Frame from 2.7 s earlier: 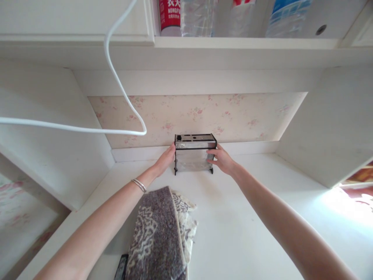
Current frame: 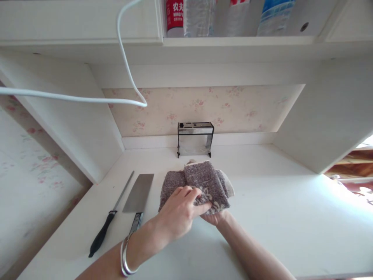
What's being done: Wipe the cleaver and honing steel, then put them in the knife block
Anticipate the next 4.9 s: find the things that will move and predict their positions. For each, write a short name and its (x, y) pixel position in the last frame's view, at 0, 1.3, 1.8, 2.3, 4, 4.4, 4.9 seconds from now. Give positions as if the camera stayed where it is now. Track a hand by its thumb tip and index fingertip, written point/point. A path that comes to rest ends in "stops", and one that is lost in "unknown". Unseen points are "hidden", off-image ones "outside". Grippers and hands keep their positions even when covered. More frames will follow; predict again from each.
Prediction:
grey-brown patterned cloth: (197, 185) (196, 189) (192, 189) (187, 189) (217, 175) (223, 174) (188, 195)
cleaver with dark handle: (139, 202) (143, 188) (186, 179) (186, 170) (189, 195) (184, 177) (178, 168)
left hand: (194, 207)/(213, 205) (146, 214)/(146, 210) (181, 224)/(182, 212) (180, 227)/(184, 209) (176, 206)/(180, 219) (170, 197)/(170, 208) (170, 195)/(164, 189)
right hand: (202, 192)/(198, 186) (210, 182)/(196, 185) unknown

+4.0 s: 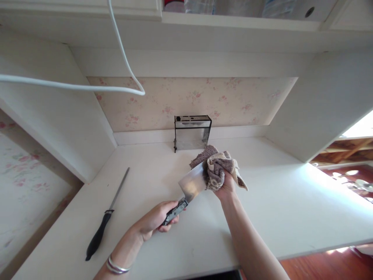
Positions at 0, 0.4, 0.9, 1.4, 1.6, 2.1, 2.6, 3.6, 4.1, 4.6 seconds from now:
grey-brown patterned cloth: (219, 167) (224, 166) (191, 189) (186, 188) (187, 186) (197, 178) (214, 170) (202, 181) (203, 176) (220, 170)
cleaver with dark handle: (190, 189) (185, 171) (178, 162) (190, 159) (190, 159) (180, 179) (186, 187) (177, 168) (182, 189) (188, 193)
left hand: (178, 200)/(183, 213) (172, 192)/(172, 203) (171, 190)/(164, 184) (179, 201)/(175, 194) (174, 200)/(173, 188) (162, 202)/(171, 190) (163, 205)/(174, 194) (160, 201)/(164, 185) (167, 210)/(178, 194) (172, 212)/(181, 200)
right hand: (216, 166)/(215, 163) (228, 164)/(226, 159) (189, 188)/(188, 188) (184, 187)/(184, 183) (184, 185)/(185, 181) (194, 177)/(194, 173) (213, 169)/(212, 165) (199, 181)/(197, 178) (201, 175)/(199, 173) (222, 164)/(219, 161)

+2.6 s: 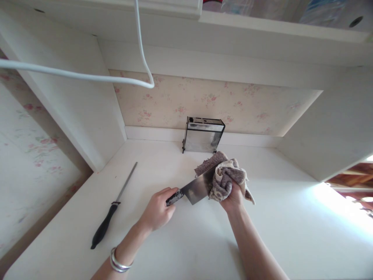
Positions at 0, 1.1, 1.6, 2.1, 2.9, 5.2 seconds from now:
grey-brown patterned cloth: (226, 177) (212, 186) (213, 181) (231, 177) (266, 180) (168, 174)
cleaver with dark handle: (195, 190) (187, 169) (191, 192) (197, 197) (204, 178) (216, 192)
left hand: (170, 205)/(183, 196) (168, 200)/(172, 185) (174, 210)/(187, 196) (180, 213)/(190, 202) (189, 199)/(198, 185) (163, 170)/(172, 170)
right hand: (224, 175)/(224, 171) (210, 185)/(207, 183) (211, 179)/(209, 177) (234, 171)/(231, 167) (286, 182)/(275, 168) (88, 239)/(104, 221)

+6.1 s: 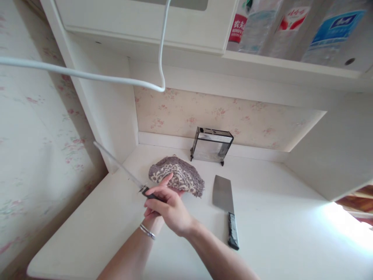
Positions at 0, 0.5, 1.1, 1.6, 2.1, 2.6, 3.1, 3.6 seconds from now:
grey-brown patterned cloth: (177, 174) (166, 168) (169, 169) (171, 174) (168, 173) (163, 170) (131, 167) (152, 165)
black-handled honing steel: (143, 189) (173, 193) (178, 190) (174, 197) (170, 196) (170, 197) (176, 215) (179, 193)
left hand: (165, 181)/(173, 180) (165, 172)/(174, 176) (159, 171)/(170, 177) (174, 176)/(180, 179) (169, 172)/(174, 173) (164, 170)/(170, 169) (133, 167)/(138, 161) (150, 162)/(158, 158)
right hand: (148, 202)/(149, 195) (176, 200)/(171, 204) (184, 195)/(177, 200) (178, 201)/(177, 210) (174, 201)/(169, 216) (174, 211)/(171, 223) (191, 231)/(185, 250) (179, 204)/(178, 211)

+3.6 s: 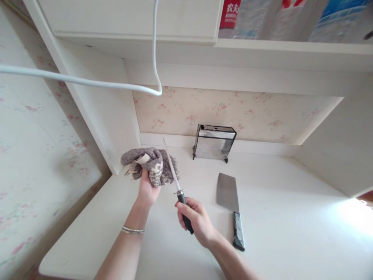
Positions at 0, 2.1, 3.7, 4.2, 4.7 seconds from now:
grey-brown patterned cloth: (150, 165) (168, 173) hidden (186, 204) (209, 210)
black-handled honing steel: (180, 193) (181, 204) (197, 233) (198, 220) (198, 209)
left hand: (149, 163)/(157, 158) (170, 175)/(172, 170) unknown
right hand: (178, 204)/(177, 212) (189, 209)/(184, 226) (192, 231)/(196, 230) (213, 200)/(203, 194) (227, 196)/(224, 182)

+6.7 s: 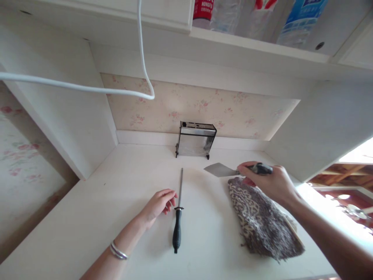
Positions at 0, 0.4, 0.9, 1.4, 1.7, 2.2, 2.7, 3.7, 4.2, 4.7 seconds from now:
cleaver with dark handle: (225, 137) (234, 113) (224, 111) (227, 110) (222, 109) (211, 121) (211, 121) (217, 122) stops
black-handled honing steel: (179, 208) (179, 208) (179, 208) (179, 208) (179, 208) (179, 208) (179, 208) (203, 137) (195, 89) (202, 93)
left hand: (176, 192)/(178, 199) (175, 192)/(178, 199) (174, 190)/(177, 198) (174, 189)/(176, 197) (174, 189)/(176, 197) (176, 191)/(178, 199) (176, 199)/(181, 203) (213, 138)/(204, 136) (204, 83)/(195, 85) (211, 92)/(204, 93)

